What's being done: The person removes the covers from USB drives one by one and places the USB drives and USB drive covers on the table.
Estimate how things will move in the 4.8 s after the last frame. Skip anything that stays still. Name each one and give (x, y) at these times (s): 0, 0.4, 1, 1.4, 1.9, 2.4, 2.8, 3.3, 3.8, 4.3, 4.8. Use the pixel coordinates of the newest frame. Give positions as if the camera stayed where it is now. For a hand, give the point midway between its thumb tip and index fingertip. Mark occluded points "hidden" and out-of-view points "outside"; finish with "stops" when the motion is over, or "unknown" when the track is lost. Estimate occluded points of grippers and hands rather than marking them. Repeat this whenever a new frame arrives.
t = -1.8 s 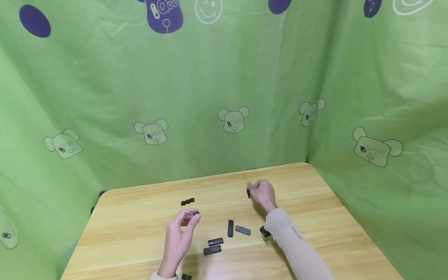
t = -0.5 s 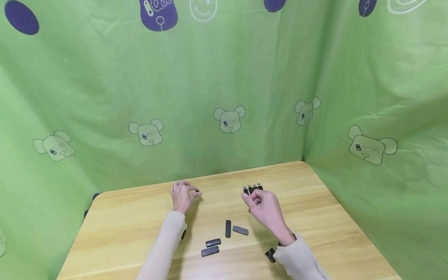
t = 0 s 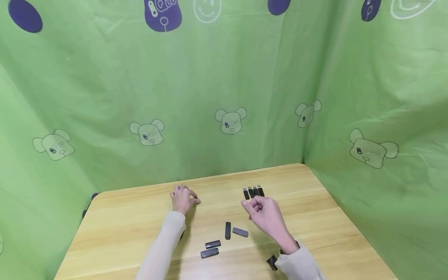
left hand: (210, 198) (208, 198) (206, 193) (197, 188) (188, 209) (191, 223) (195, 227) (193, 227) (196, 229) (199, 231) (200, 233)
right hand: (255, 206) (257, 207) (260, 207) (261, 202) (257, 201) (248, 202) (240, 204) (238, 216) (239, 225) stops

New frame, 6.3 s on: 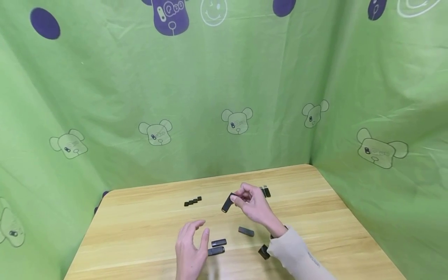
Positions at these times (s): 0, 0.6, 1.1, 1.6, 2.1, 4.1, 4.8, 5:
black USB drive: (227, 204) (225, 211) (225, 217) (228, 224) (227, 233) (245, 229) (245, 183) (244, 170)
small black USB cap: (232, 196) (228, 201) (227, 205) (223, 213) hidden (148, 205) (182, 214) (181, 215)
left hand: (218, 224) (232, 215) (232, 218) (232, 217) (231, 220) (164, 206) (195, 212) (195, 212)
right hand: (244, 198) (241, 204) (239, 208) (235, 214) (230, 223) (254, 232) (255, 183) (254, 173)

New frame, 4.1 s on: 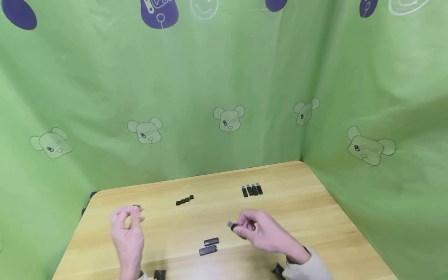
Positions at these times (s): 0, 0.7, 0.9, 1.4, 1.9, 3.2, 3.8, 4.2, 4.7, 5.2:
black USB drive: (237, 229) (237, 183) (236, 169) (240, 170) (241, 181) (239, 192) stops
small black USB cap: (137, 207) (173, 215) (172, 215) (176, 217) (180, 219) (186, 220) (190, 219) (192, 219) (195, 220) (199, 220)
left hand: (154, 207) (187, 213) (187, 212) (190, 212) (196, 215) (201, 216) (203, 216) (207, 217) (211, 219) (212, 219)
right hand: (246, 231) (247, 182) (247, 172) (252, 172) (255, 185) (252, 196) (254, 194) (256, 194) (255, 193) (251, 192)

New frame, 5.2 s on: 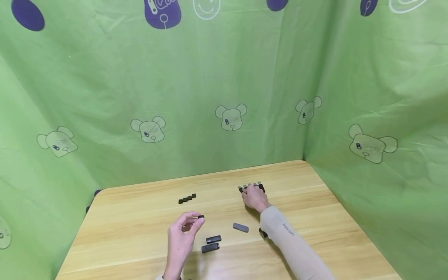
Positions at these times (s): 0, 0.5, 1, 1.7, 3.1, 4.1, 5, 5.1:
small black USB cap: (201, 217) (200, 214) (197, 194) (201, 190) (202, 197) stops
left hand: (214, 216) (214, 213) (210, 194) (214, 190) (215, 197) (217, 198) (214, 195) (211, 194)
right hand: (253, 191) (253, 186) (251, 183) (254, 195) (261, 201) (262, 204) (250, 206) (247, 208)

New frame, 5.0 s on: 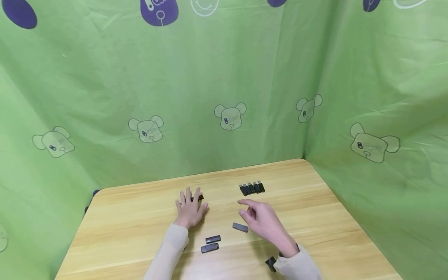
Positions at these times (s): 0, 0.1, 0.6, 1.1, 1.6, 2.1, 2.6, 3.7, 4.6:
black USB drive: (214, 239) (214, 239) (214, 239) (214, 239) (214, 239) (214, 239) (212, 237) (216, 199) (212, 214)
small black USB cap: (207, 240) (207, 240) (207, 240) (207, 240) (207, 241) (208, 239) (207, 235) (212, 192) (207, 208)
left hand: (213, 195) (211, 194) (191, 210) (189, 225) (192, 227) (194, 228) (195, 228) (207, 214) (221, 208)
right hand: (249, 207) (246, 208) (234, 216) (225, 224) (224, 232) (228, 237) (226, 236) (227, 203) (222, 217)

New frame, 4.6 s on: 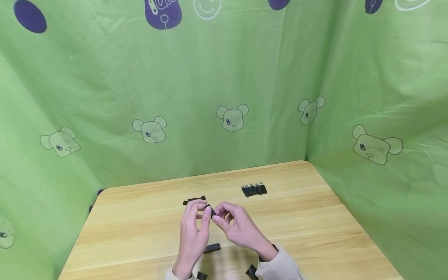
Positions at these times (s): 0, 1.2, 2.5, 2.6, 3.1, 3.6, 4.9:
black USB drive: (214, 214) (217, 226) (239, 187) (239, 189) (240, 193) stops
small black USB cap: (209, 208) hidden (183, 209) (183, 211) (190, 212) (193, 213) (202, 196)
left hand: (222, 208) (166, 196) (199, 207) (198, 208) (205, 212) (208, 212) (215, 195)
right hand: (223, 217) (228, 230) (251, 191) (250, 194) (252, 199) (253, 198) (261, 190)

